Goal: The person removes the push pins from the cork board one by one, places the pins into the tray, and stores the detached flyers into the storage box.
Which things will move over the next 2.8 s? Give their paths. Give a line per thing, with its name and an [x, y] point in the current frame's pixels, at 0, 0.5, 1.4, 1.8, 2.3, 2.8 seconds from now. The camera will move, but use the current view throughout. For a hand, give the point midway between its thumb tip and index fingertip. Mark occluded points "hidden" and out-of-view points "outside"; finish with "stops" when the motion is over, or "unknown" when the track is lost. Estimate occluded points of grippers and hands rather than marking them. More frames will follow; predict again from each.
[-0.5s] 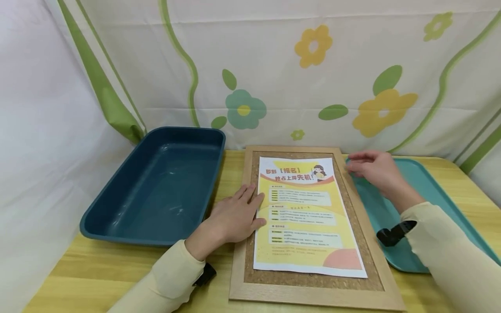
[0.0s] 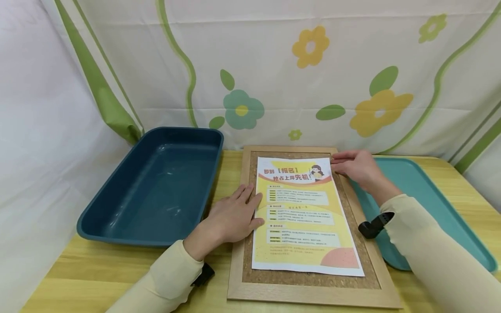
yellow printed flyer: [301, 213] [300, 212] [302, 207] [299, 197] [300, 198] hidden

